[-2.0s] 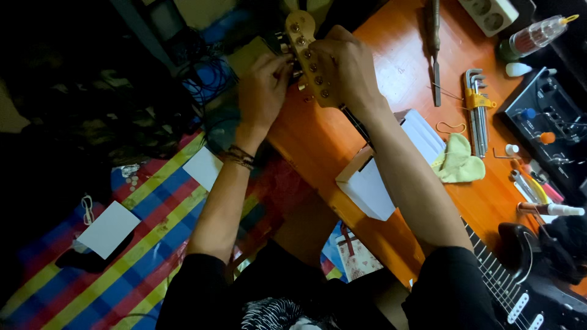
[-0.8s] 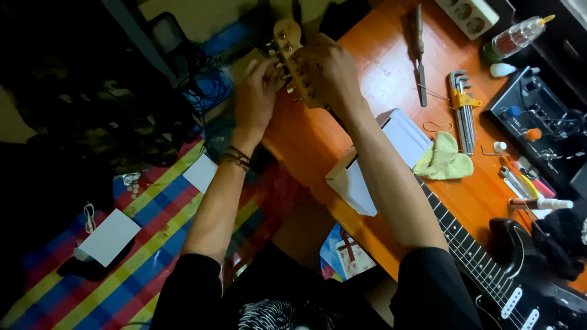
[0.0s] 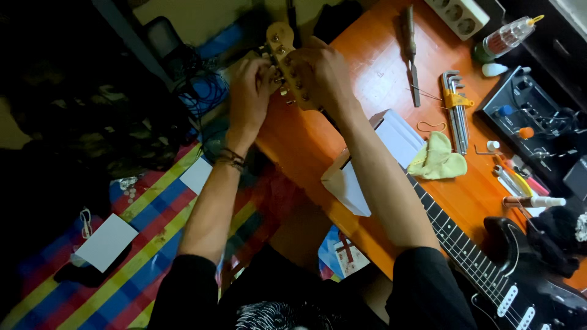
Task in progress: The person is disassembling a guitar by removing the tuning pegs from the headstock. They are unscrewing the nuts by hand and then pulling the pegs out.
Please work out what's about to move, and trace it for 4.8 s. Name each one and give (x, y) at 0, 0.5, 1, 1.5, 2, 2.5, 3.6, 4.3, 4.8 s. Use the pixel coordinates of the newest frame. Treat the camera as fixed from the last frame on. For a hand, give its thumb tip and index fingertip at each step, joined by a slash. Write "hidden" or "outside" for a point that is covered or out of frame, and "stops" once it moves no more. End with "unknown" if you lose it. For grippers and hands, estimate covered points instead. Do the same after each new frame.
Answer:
left hand: (270, 67)/(267, 60) (272, 68)/(272, 72) (271, 71)/(271, 63) (273, 64)/(271, 79) (270, 73)/(271, 63) (270, 70)/(271, 70) (271, 72)/(273, 67) (279, 67)/(280, 61) (283, 58)/(282, 61)

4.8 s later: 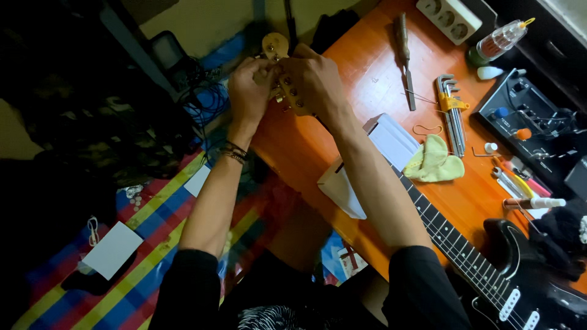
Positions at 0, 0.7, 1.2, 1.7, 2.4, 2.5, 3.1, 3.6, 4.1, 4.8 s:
left hand: (278, 67)/(277, 69) (280, 67)/(275, 68) (280, 66)/(272, 66) (268, 72)/(265, 66) (268, 82)/(269, 74) (268, 78)/(268, 75) (265, 80)/(266, 77) (266, 75)/(277, 89) (266, 82)/(264, 77) (265, 82)/(267, 75)

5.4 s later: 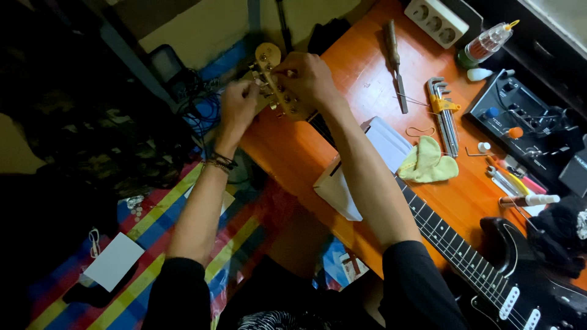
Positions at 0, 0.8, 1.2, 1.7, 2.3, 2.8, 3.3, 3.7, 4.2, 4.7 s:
left hand: (258, 81)/(247, 100) (256, 83)/(255, 85) (251, 79)/(255, 90) (253, 79)/(259, 90) (258, 86)/(255, 82) (255, 79)/(256, 86) (258, 86)/(256, 84) (267, 82)/(271, 66) (266, 78)/(269, 72) (267, 78)/(270, 72)

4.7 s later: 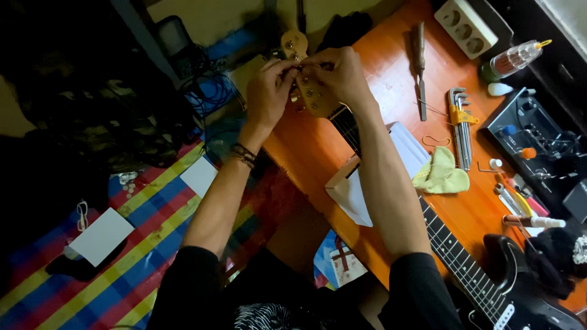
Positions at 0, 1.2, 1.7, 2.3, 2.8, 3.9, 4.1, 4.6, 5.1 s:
left hand: (295, 69)/(297, 63) (296, 69)/(297, 64) (295, 65)/(295, 68) (278, 78)/(281, 73) (277, 80)/(278, 80) (290, 84)/(286, 89) stops
right hand: (310, 67)/(301, 63) (305, 68)/(303, 62) (308, 64)/(302, 60) (308, 66)/(301, 63) (313, 67)/(300, 62) (302, 60)/(302, 59) stops

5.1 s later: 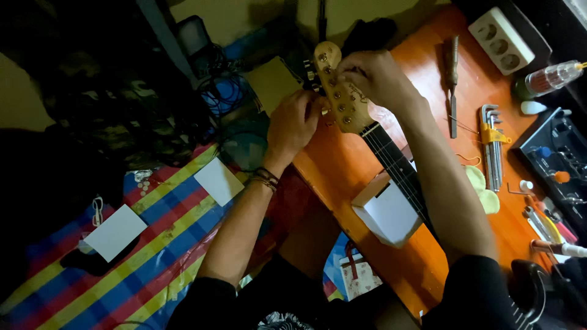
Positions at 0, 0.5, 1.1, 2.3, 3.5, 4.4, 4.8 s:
left hand: (321, 100)/(319, 102) (322, 99)/(315, 106) (320, 101)/(314, 109) (316, 96)/(313, 95) (315, 94)/(314, 81) (312, 94)/(314, 78) (311, 89)/(317, 95)

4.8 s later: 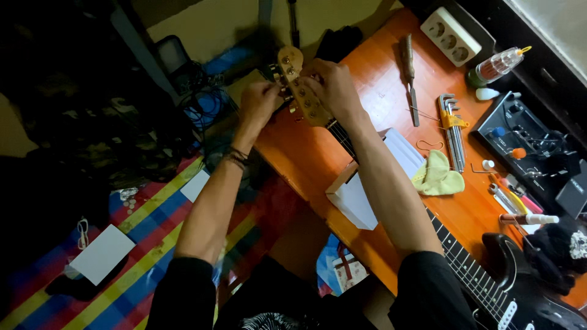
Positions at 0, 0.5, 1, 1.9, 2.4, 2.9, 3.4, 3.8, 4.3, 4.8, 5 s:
left hand: (277, 89)/(284, 94) (282, 84)/(282, 89) (279, 89)/(282, 83) (278, 85)/(282, 98) (284, 88)/(281, 91) (281, 93)/(281, 82) (281, 89)/(279, 86) (278, 82)/(274, 102) (281, 90)/(281, 87) (271, 100)/(277, 89) (271, 96)/(279, 84)

